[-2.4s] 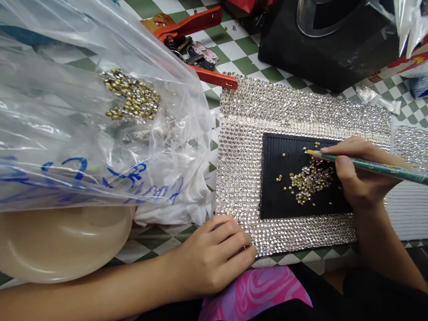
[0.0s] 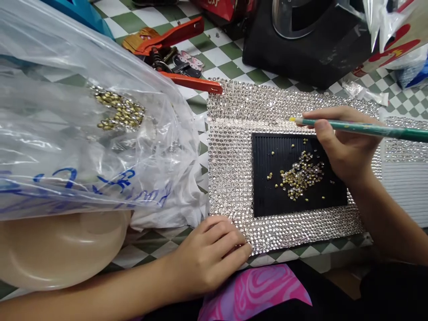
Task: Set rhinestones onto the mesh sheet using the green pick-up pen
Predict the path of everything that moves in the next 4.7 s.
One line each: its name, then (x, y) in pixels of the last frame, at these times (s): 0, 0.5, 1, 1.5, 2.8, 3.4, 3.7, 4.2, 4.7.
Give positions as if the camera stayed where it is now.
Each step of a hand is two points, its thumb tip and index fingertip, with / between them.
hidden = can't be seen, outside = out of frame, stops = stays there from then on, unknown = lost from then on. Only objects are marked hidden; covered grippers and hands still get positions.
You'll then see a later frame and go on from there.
green pick-up pen with yellow tip: (361, 128) (340, 126) (367, 130) (375, 166) (364, 124) (375, 165) (372, 134) (347, 125) (381, 167)
right hand: (316, 126)/(306, 117) (301, 126)/(293, 117) (321, 129)/(313, 115) (339, 157)/(331, 149) (320, 123)/(310, 117) (340, 157)/(331, 152) (331, 130)/(321, 123) (303, 127)/(296, 117) (347, 155)/(342, 145)

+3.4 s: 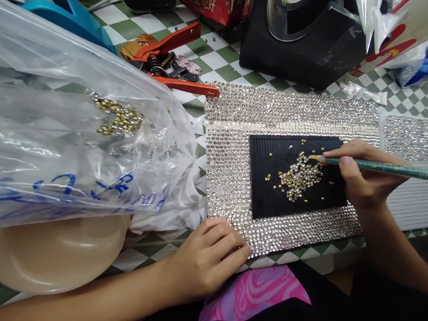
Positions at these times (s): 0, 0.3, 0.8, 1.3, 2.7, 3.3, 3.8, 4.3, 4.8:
green pick-up pen with yellow tip: (373, 166) (369, 135) (344, 127) (379, 167) (351, 129) (388, 174) (382, 133) (352, 124) (386, 175)
right hand: (338, 158)/(329, 154) (328, 131)/(318, 124) (300, 128)/(294, 119) (345, 156)/(340, 146) (309, 126)/(301, 122) (345, 164)/(337, 158) (331, 126)/(319, 126) (309, 123)/(300, 121) (335, 163)/(328, 159)

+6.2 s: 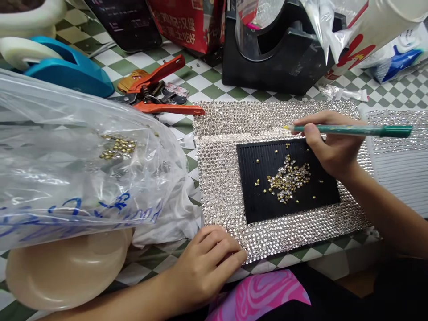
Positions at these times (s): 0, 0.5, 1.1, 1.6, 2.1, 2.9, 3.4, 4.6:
green pick-up pen with yellow tip: (348, 129) (328, 128) (356, 169) (356, 137) (334, 126) (352, 159) (341, 124) (350, 165)
right hand: (304, 130)/(297, 125) (293, 130)/(285, 128) (309, 166)/(301, 161) (315, 134)/(305, 133) (297, 128)/(289, 128) (316, 154)/(307, 152) (300, 126)/(292, 125) (309, 161)/(299, 159)

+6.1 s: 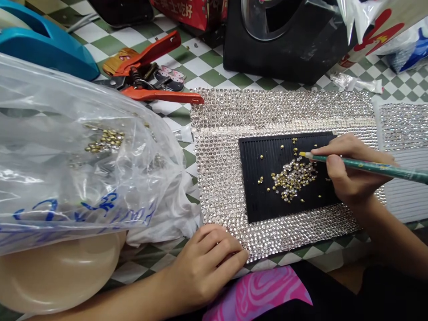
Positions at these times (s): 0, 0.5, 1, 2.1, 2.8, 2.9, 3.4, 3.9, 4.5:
green pick-up pen with yellow tip: (367, 166) (363, 168) (363, 167) (372, 154) (375, 150) (375, 135) (367, 128) (368, 177) (372, 124)
right hand: (325, 159)/(316, 154) (318, 160)/(309, 156) (317, 161)/(306, 156) (329, 148)/(323, 138) (333, 144)/(326, 135) (331, 131)/(321, 125) (324, 126)/(315, 116) (325, 167)/(319, 158) (328, 121)/(318, 117)

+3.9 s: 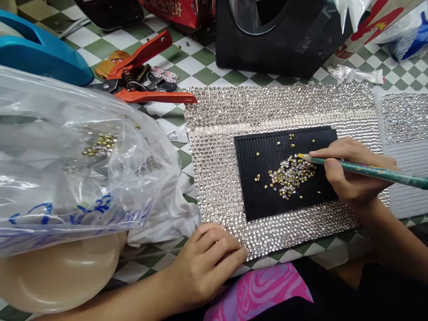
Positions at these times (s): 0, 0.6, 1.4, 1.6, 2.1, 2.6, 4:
green pick-up pen with yellow tip: (366, 170) (369, 116) (366, 178) (362, 178) (373, 115) (367, 111) (379, 110)
right hand: (322, 162)/(315, 153) (324, 115)/(314, 111) (321, 170)/(313, 160) (312, 170)/(305, 158) (333, 113)/(322, 113) (327, 112)/(315, 111) (345, 105)/(330, 106)

